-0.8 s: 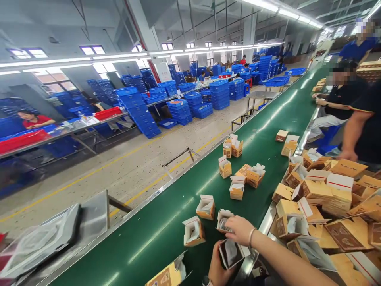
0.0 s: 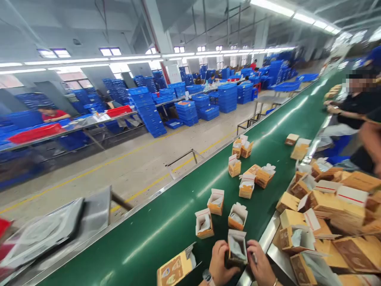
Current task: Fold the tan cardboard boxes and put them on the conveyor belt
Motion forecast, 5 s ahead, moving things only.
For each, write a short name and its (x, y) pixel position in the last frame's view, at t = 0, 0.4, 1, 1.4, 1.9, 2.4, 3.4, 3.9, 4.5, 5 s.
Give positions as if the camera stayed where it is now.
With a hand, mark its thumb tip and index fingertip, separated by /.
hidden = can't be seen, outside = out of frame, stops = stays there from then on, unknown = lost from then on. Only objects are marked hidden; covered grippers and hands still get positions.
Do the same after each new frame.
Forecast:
tan cardboard box: (237, 248) (240, 242) (250, 234) (252, 228) (258, 222) hidden hidden hidden hidden hidden
tan cardboard box: (235, 166) (235, 166) (235, 166) (235, 166) (235, 166) (248, 140) (214, 152) (216, 148) (222, 137) (222, 137)
tan cardboard box: (237, 149) (237, 149) (237, 149) (237, 149) (237, 149) (237, 149) (237, 149) (237, 149) (229, 128) (222, 123)
left hand: (237, 267)/(230, 245) (238, 255)/(241, 244) (247, 243)/(250, 234) (250, 223)/(245, 219) (257, 219)/(252, 213) unknown
right hand: (249, 252)/(245, 249) (247, 259)/(239, 248) (253, 243)/(248, 243) (257, 227)/(260, 229) (268, 210)/(273, 207) (252, 150)/(250, 152) (220, 169)/(216, 166) (219, 162)/(222, 163) (235, 147)/(236, 144) (231, 135)/(230, 138)

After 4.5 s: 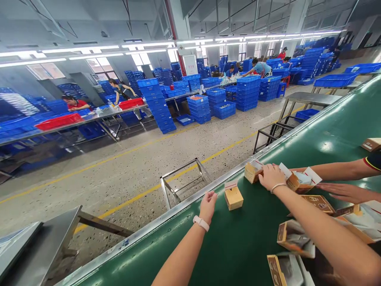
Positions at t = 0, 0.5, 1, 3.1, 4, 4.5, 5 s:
tan cardboard box: (254, 171) (240, 159) (204, 221) (279, 184) stops
tan cardboard box: hidden hidden hidden (222, 253) (230, 242) (244, 236) (263, 222)
tan cardboard box: hidden hidden hidden outside outside outside (263, 252)
left hand: (218, 192)/(216, 193) (204, 198)/(204, 198) (210, 230)/(209, 212) (207, 252)/(211, 236) (225, 229)/(217, 225) (234, 220)/(230, 218) (193, 220)/(194, 219)
right hand: (256, 176)/(257, 170) (250, 157)/(248, 161) (221, 222)/(214, 215) (218, 253)/(216, 248) (226, 234)/(230, 228) (235, 212)/(244, 213) unknown

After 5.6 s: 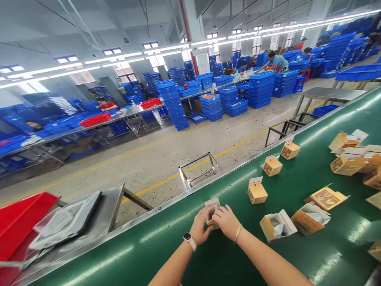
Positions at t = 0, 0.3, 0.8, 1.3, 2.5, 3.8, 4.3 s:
tan cardboard box: (213, 214) (217, 209) (224, 199) (231, 197) outside stops
tan cardboard box: hidden hidden hidden hidden outside (268, 284) outside
left hand: (212, 223)/(210, 206) (218, 223)/(220, 206) (224, 201)/(224, 201) (231, 198)/(228, 195) outside (270, 275)/(261, 258) outside
right hand: (215, 217)/(212, 216) (223, 222)/(221, 207) (229, 202)/(232, 206) (232, 196)/(236, 197) outside (268, 273)/(270, 266) (278, 228)/(276, 213)

